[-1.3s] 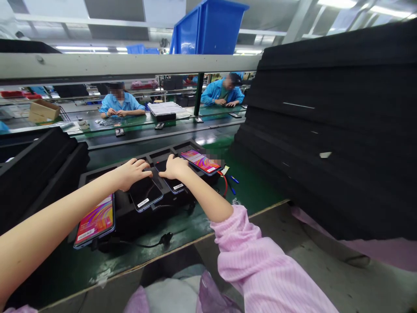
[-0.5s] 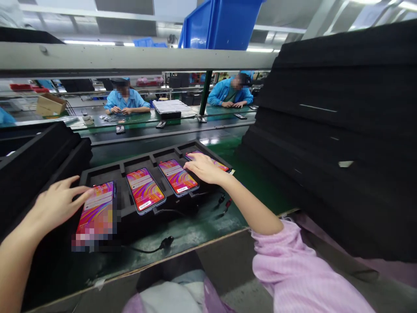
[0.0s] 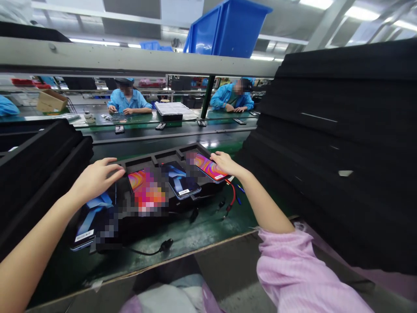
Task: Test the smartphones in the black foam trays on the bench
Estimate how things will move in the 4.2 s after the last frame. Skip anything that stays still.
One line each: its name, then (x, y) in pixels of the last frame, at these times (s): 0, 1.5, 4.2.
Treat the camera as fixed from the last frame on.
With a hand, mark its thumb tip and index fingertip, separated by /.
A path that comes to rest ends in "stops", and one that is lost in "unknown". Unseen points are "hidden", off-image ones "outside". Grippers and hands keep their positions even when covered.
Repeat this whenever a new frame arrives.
black foam tray holding four smartphones: (158, 191) (163, 212) (154, 215)
left hand: (124, 175)/(123, 176) (63, 282)/(74, 260) outside/(85, 294)
right hand: (212, 153)/(207, 161) (262, 183)/(240, 184) (169, 261)/(153, 246)

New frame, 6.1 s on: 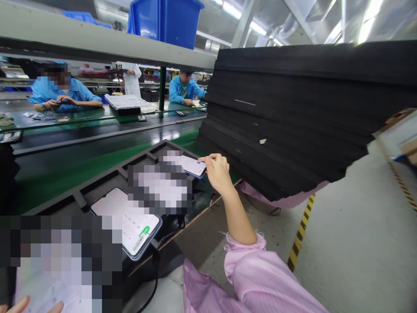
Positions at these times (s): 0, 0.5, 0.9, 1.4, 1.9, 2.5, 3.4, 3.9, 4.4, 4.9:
right hand: (205, 158)/(196, 161) (166, 236)/(145, 229) outside/(84, 304) outside/(79, 305) outside/(59, 307) outside/(71, 269) outside outside outside/(73, 306) (120, 287)/(107, 260)

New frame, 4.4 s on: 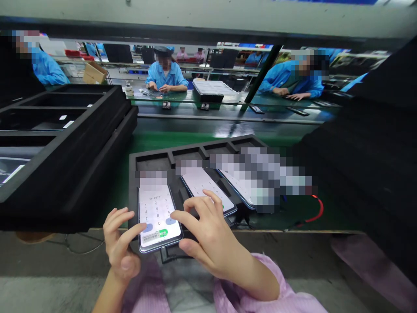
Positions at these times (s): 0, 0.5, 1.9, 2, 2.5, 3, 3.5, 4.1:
left hand: (121, 265)/(145, 227) (120, 265)/(146, 225) (201, 213)/(209, 199) (203, 215)/(211, 200) (199, 214)/(211, 198) (209, 223)/(218, 208) (210, 224)/(219, 206) (202, 222)/(217, 208)
right hand: (186, 246)/(172, 219) (228, 231)/(200, 207) (248, 199)/(226, 199) (250, 197)/(226, 193) (231, 207)/(213, 192) (241, 202)/(223, 198) (262, 205)/(234, 190) (245, 205)/(223, 194)

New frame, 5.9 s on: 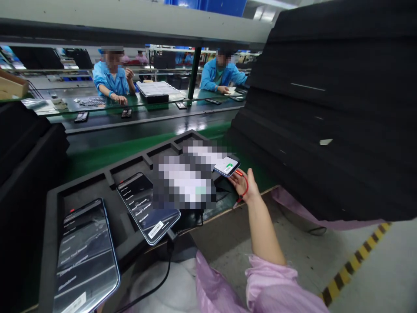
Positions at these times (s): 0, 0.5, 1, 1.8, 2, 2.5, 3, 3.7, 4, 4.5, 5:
right hand: (251, 166)/(233, 169) (248, 176)/(228, 179) (222, 199)/(199, 199) (199, 192)/(190, 199) (200, 191)/(188, 196) (187, 181)/(181, 186) (189, 174)/(181, 174) (188, 169)/(181, 173) (183, 170)/(182, 178) (196, 173)/(185, 183) (202, 183)/(188, 196)

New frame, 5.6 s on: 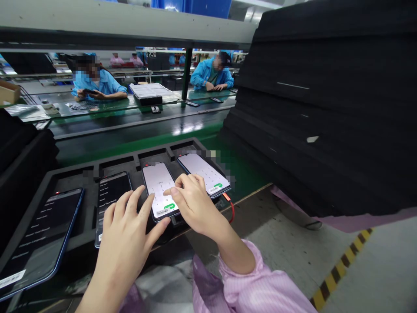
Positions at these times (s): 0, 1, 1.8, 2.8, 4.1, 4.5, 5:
left hand: (163, 215)/(153, 195) (163, 218)/(158, 203) (214, 203)/(206, 183) (213, 199)/(205, 179) (215, 200)/(209, 181) (196, 210)/(192, 188) (203, 212)/(198, 192)
right hand: (173, 186)/(166, 200) (187, 185)/(176, 199) (245, 173)/(222, 179) (233, 174)/(215, 175) (239, 175)/(221, 174) (238, 177)/(217, 177) (235, 174)/(216, 174)

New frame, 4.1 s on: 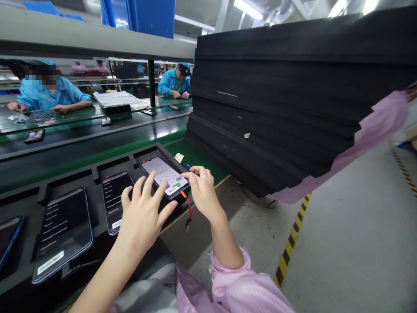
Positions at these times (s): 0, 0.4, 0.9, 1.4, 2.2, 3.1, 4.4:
black foam tray holding four smartphones: (90, 215) (90, 215) (90, 215) (90, 215) (90, 215) (90, 215) (105, 217)
left hand: (170, 200)/(166, 183) (149, 213)/(148, 192) (159, 214)/(156, 195) (162, 211)/(159, 195) (163, 209)/(160, 193) (169, 204)/(165, 189) outside
right hand: (191, 174)/(179, 175) (189, 175)/(176, 178) (188, 173)/(175, 176) (187, 168)/(175, 172) (175, 160)/(167, 166) (190, 164)/(177, 176) (165, 213)/(146, 214)

